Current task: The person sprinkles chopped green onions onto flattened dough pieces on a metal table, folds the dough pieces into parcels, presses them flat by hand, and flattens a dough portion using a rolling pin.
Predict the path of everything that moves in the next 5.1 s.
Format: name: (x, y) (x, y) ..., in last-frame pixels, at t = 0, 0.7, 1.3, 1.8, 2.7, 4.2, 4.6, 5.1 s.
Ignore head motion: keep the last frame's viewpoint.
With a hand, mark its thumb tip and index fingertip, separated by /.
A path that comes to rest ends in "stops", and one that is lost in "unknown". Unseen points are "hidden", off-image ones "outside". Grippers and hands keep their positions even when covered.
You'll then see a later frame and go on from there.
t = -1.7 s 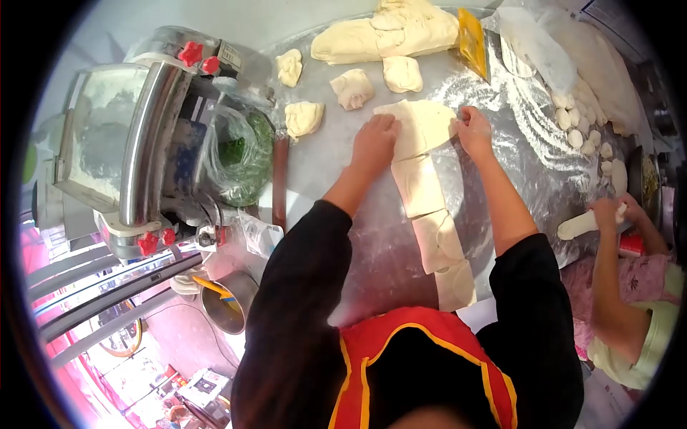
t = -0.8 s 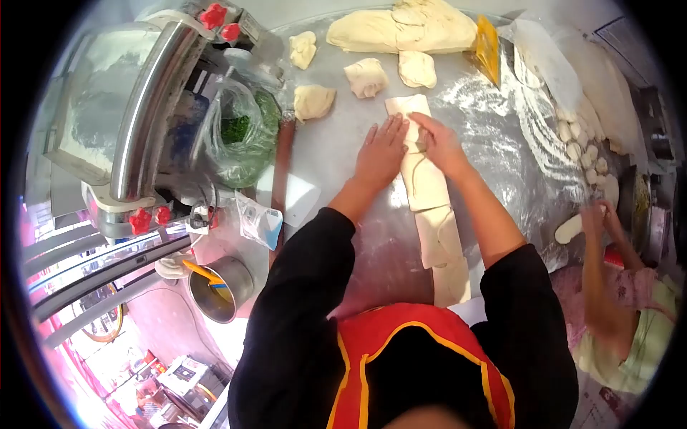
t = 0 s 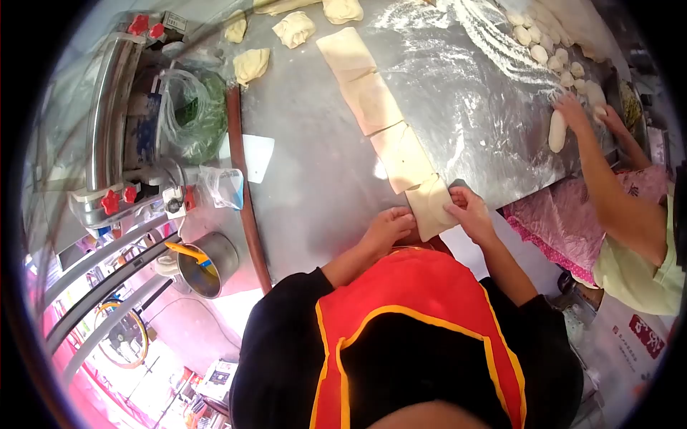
folded dough piece: (432, 207) (456, 200) (461, 96) (463, 128) (463, 140) (482, 156) (461, 71) (465, 118)
left hand: (411, 215)/(416, 216) (447, 210)/(445, 204) (448, 116)/(439, 104) (457, 135)/(454, 104) (453, 118)/(449, 105) (461, 160)/(453, 148) (426, 78)/(413, 74) (455, 98)/(447, 97)
right hand: (446, 204)/(449, 193) (459, 204)/(463, 195) (471, 113)/(474, 94) (455, 133)/(464, 105) (468, 122)/(468, 109) (489, 151)/(482, 137) (463, 79)/(462, 83) (471, 99)/(473, 96)

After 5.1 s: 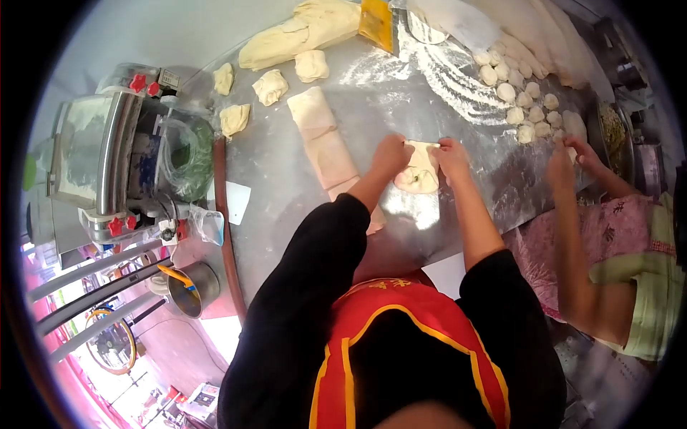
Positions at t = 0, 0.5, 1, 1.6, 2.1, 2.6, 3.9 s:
folded dough piece: (419, 168) (415, 179) (417, 176) (403, 160) (402, 155) (389, 158) (378, 67)
left hand: (410, 148)/(404, 148) (409, 198)/(411, 174) (405, 164)/(403, 154) (404, 164)/(398, 140) (410, 162)/(400, 134) (378, 160)/(368, 142) (289, 201)/(271, 188)
right hand: (430, 148)/(434, 144) (414, 199)/(421, 179) (444, 195)/(432, 195) (449, 158)/(432, 158) (429, 123)/(414, 139) (400, 146)/(402, 137) (372, 81)/(374, 62)

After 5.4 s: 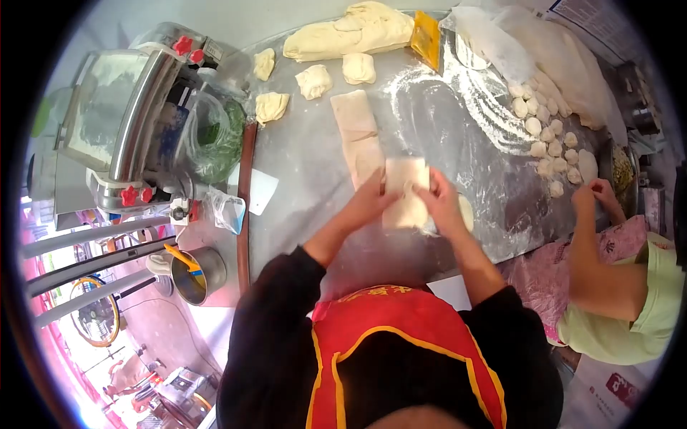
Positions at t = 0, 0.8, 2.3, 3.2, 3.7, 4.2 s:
folded dough piece: (406, 193) (417, 151) (435, 150) (436, 155) (435, 163) (427, 144)
left hand: (399, 191)/(392, 166) (404, 128)/(395, 118) (412, 154)/(400, 146) (429, 167)/(432, 155) (430, 170)/(418, 159) (430, 162)/(426, 144)
right hand: (415, 186)/(416, 168) (429, 135)/(433, 127) (453, 161)/(459, 165) (445, 165)/(445, 154) (494, 132)/(506, 127) (470, 158)/(462, 153)

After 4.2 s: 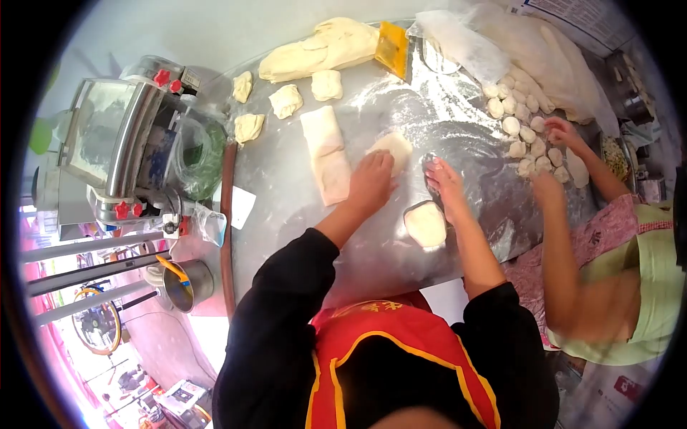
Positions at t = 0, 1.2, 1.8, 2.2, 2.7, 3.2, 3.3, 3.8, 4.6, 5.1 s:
folded dough piece: (390, 153) (399, 162) (388, 181) (408, 171) (439, 164) stops
folded dough piece: (333, 177) (333, 177) (333, 177) (333, 177) (345, 173) (375, 151) (367, 181) (349, 210) (358, 212) (354, 214)
left hand: (393, 172)/(387, 154) (392, 160)/(380, 137) (385, 179)/(380, 174) (329, 183)/(317, 171) (349, 174)/(337, 172) (370, 163)/(357, 159) (358, 191)/(346, 186) (352, 211)/(344, 184) (337, 189)/(334, 186) (351, 232)/(348, 209)
right hand: (435, 165)/(430, 160) (405, 141)/(405, 141) (387, 170)/(391, 161) (397, 175)/(398, 157) (357, 170)/(355, 165) (384, 172)/(387, 156) (377, 200)/(379, 184) (339, 215)/(345, 188) (362, 192)/(372, 180) (357, 231)/(356, 213)

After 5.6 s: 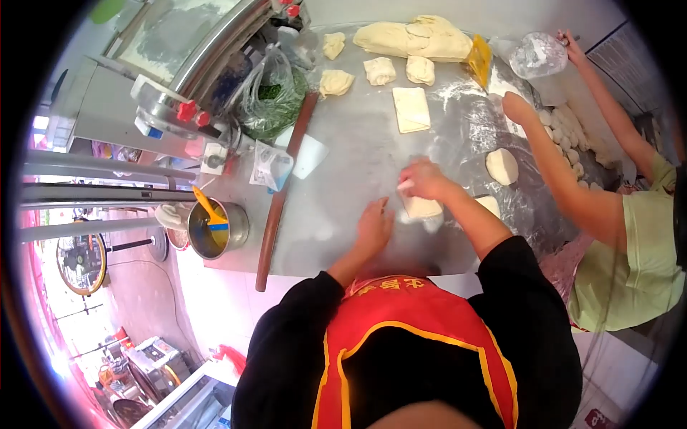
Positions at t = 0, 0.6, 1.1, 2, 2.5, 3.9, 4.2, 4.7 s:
folded dough piece: (420, 199) (423, 188) (424, 201) (420, 191) (410, 192) (396, 203) (404, 210) (359, 128)
left hand: (392, 212)/(387, 199) (402, 184)/(395, 175) (416, 205)/(420, 186) (403, 205)/(411, 190) (412, 192)/(410, 168) (395, 200)/(388, 188) (395, 213)/(385, 200) (348, 146)/(339, 136)
right hand: (406, 192)/(403, 184) (444, 183)/(447, 185) (429, 206)/(432, 187) (447, 199)/(425, 199) (437, 194)/(414, 196) (398, 191)/(402, 179) (412, 210)/(424, 195) (411, 107)/(422, 108)

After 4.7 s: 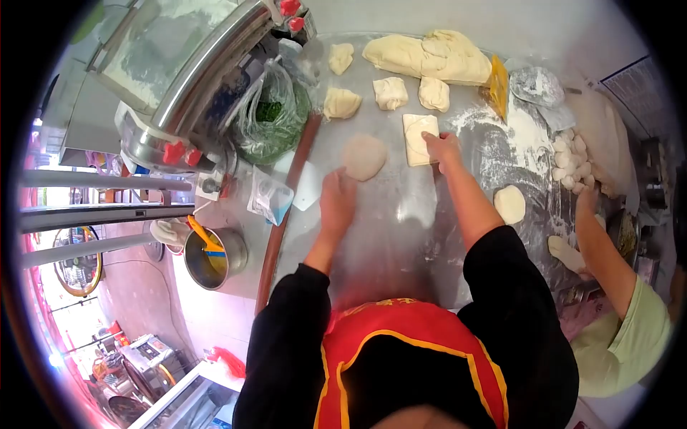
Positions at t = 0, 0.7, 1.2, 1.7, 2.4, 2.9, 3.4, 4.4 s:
folded dough piece: (421, 139) (493, 145) (417, 207) (410, 217) (399, 231) stops
left hand: (352, 182)/(343, 169) (373, 222)/(371, 212) (405, 235)/(400, 216) (414, 239)/(405, 211) (405, 241)/(404, 222) (423, 208)/(415, 196) (403, 242)/(395, 233) (393, 229)/(386, 224)
right hand: (422, 136)/(433, 136) (499, 147)/(503, 143) (420, 197)/(430, 183) (395, 215)/(404, 203) (364, 223)/(374, 214) (360, 224)/(371, 219) (354, 227)/(367, 224) (411, 240)/(419, 253)

